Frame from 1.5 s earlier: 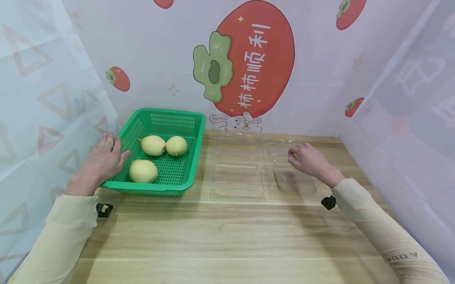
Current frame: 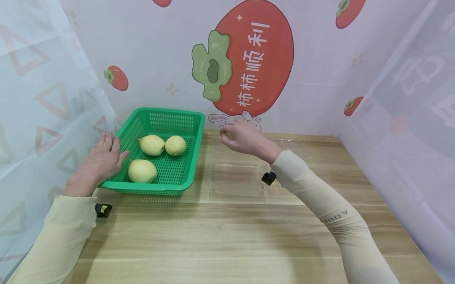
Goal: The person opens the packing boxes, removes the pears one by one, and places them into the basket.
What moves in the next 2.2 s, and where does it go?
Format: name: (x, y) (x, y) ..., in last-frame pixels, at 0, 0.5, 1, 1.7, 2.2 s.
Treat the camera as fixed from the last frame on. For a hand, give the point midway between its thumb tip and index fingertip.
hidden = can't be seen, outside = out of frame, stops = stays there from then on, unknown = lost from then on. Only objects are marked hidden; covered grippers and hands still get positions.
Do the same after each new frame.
pale yellow pear: (230, 136) (210, 138) (187, 152) (175, 168) (175, 174)
right hand: (218, 137) (197, 138) (171, 144) (158, 162) (158, 170)

